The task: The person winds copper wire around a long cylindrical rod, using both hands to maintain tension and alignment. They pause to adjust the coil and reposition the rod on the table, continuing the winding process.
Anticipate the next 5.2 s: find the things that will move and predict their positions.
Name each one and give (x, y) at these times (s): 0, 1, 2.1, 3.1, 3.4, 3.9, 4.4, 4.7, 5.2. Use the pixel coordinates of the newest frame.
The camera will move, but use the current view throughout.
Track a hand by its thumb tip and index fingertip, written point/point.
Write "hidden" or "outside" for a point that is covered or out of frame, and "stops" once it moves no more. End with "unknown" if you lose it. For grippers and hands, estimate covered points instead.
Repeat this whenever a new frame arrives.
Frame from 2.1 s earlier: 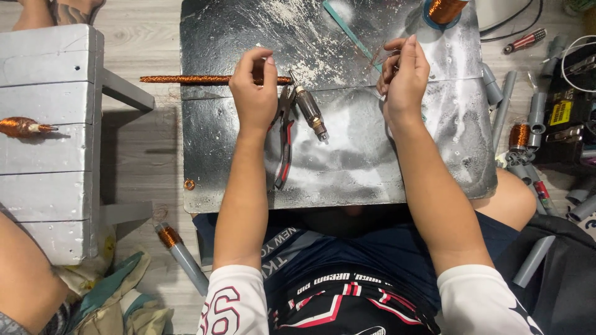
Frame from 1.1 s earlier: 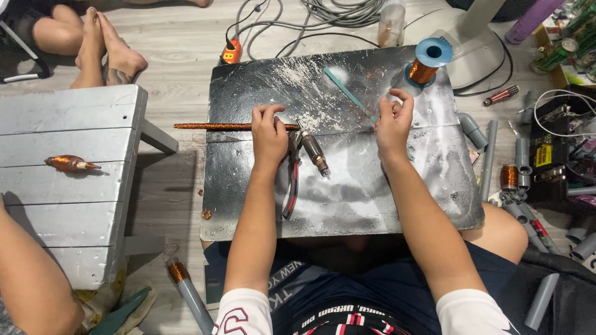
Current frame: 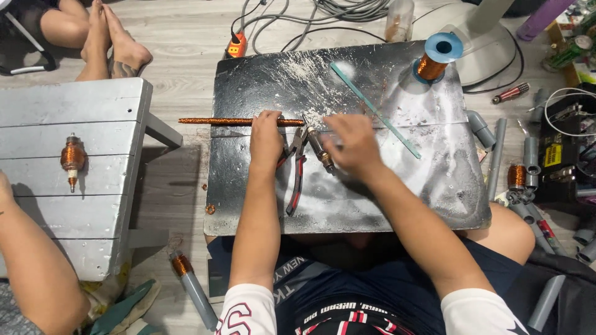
long copper-wound rod: (242, 122) (246, 121) (278, 125) (265, 122) (265, 121) (272, 125) (297, 131) (292, 123) (297, 125)
dark spark plug: (320, 151) (336, 143) (318, 153) stops
loose thin copper wire: (371, 100) (371, 100) (395, 88) (401, 87) (404, 84) (399, 86) (387, 100) (379, 109) (379, 109)
left hand: (271, 131)/(281, 114) (270, 121)/(281, 105) (318, 128)/(315, 118) (297, 108)/(295, 94) (295, 108)/(294, 94) (303, 112)/(301, 95) (330, 126)/(329, 110) (314, 118)/(321, 100) (323, 127)/(321, 106)
right hand: (321, 137)/(321, 117) (338, 125)/(339, 125) (385, 97)/(385, 98) (391, 92)/(389, 96) (393, 91)/(391, 94) (388, 95)/(389, 96) (319, 146)/(322, 135) (323, 141)/(328, 135) (328, 134)/(333, 140)

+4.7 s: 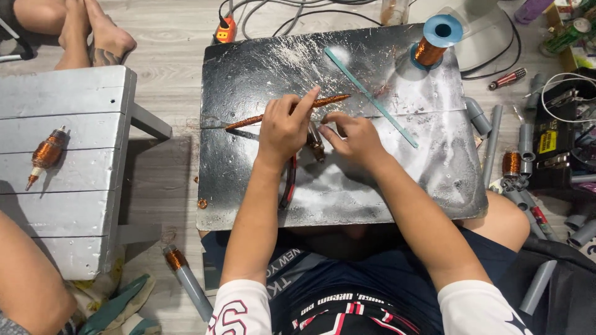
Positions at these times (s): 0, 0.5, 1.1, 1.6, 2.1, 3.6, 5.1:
long copper-wound rod: (288, 112) (291, 114) (290, 117) (285, 111) (288, 105) (266, 112) (269, 109)
loose thin copper wire: (380, 91) (380, 91) (380, 91) (380, 91) (380, 91) (367, 85) (374, 84)
left hand: (311, 106)/(317, 87) (320, 116)/(317, 93) (312, 118)/(309, 109) (309, 114)/(292, 105) (302, 106)/(295, 99) (303, 109)/(291, 105) (300, 103)/(287, 102)
right hand: (320, 130)/(325, 124) (325, 123)/(330, 128) (328, 126)/(327, 125) (332, 119)/(332, 122) (326, 124)/(318, 116) (337, 112)/(335, 109) (342, 113)/(340, 110)

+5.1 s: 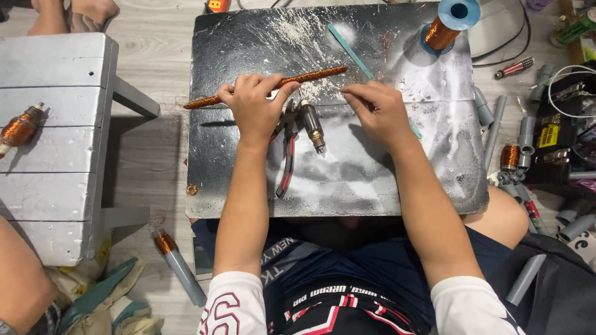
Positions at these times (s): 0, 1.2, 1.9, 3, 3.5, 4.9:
long copper-wound rod: (265, 87) (271, 96) (247, 100) (234, 116) (234, 116) (243, 124)
loose thin copper wire: (384, 63) (368, 79) hidden (339, 82) (337, 86) (410, 65)
left hand: (299, 81)/(285, 79) (295, 90)/(284, 87) (278, 80)/(273, 78) (317, 100)/(318, 82) (326, 103)/(327, 93) (312, 95)/(305, 99)
right hand: (344, 94)/(342, 91) (343, 94)/(336, 88) (339, 110)/(330, 92) (337, 102)/(332, 96) (341, 112)/(326, 106) (420, 61)/(422, 50)

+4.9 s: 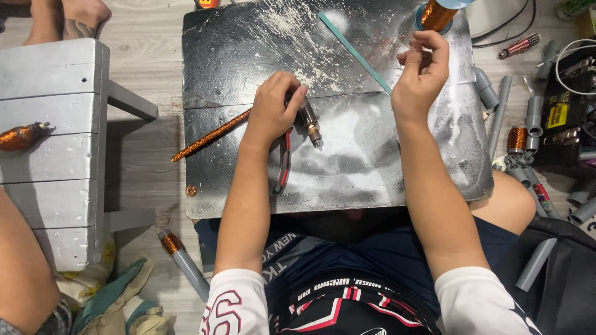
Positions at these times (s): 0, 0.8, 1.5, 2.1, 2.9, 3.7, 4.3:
long copper-wound rod: (235, 123) (219, 130) stops
loose thin copper wire: (402, 51) (358, 69) (324, 82) hidden hidden (320, 87) (326, 88)
left hand: (304, 88)/(297, 93) (258, 78)/(262, 73) (319, 92)/(321, 80) (303, 78)/(305, 75) (298, 76)/(301, 80) (308, 98)/(311, 75) (323, 104)/(323, 72)
right hand: (413, 46)/(415, 34) (418, 44)/(427, 36) (336, 85)/(327, 72) (367, 60)/(368, 61) (339, 97)/(331, 76) (321, 106)/(321, 84) (331, 84)/(325, 81)

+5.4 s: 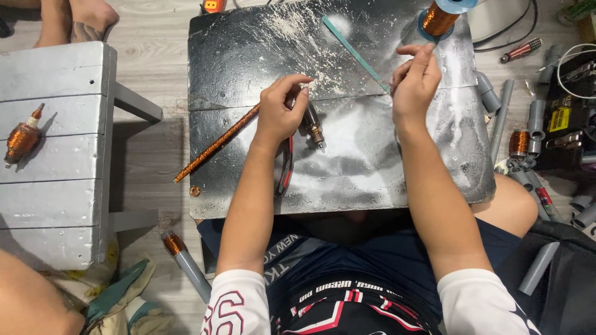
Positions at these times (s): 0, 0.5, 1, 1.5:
loose thin copper wire: (391, 70) (350, 76) hidden hidden
left hand: (305, 92)/(311, 82) (278, 79)/(288, 68) (334, 106)/(335, 83) (325, 109)/(334, 87)
right hand: (431, 48)/(398, 50) (357, 81)/(352, 67) (335, 99)/(332, 86) (356, 95)/(336, 87)

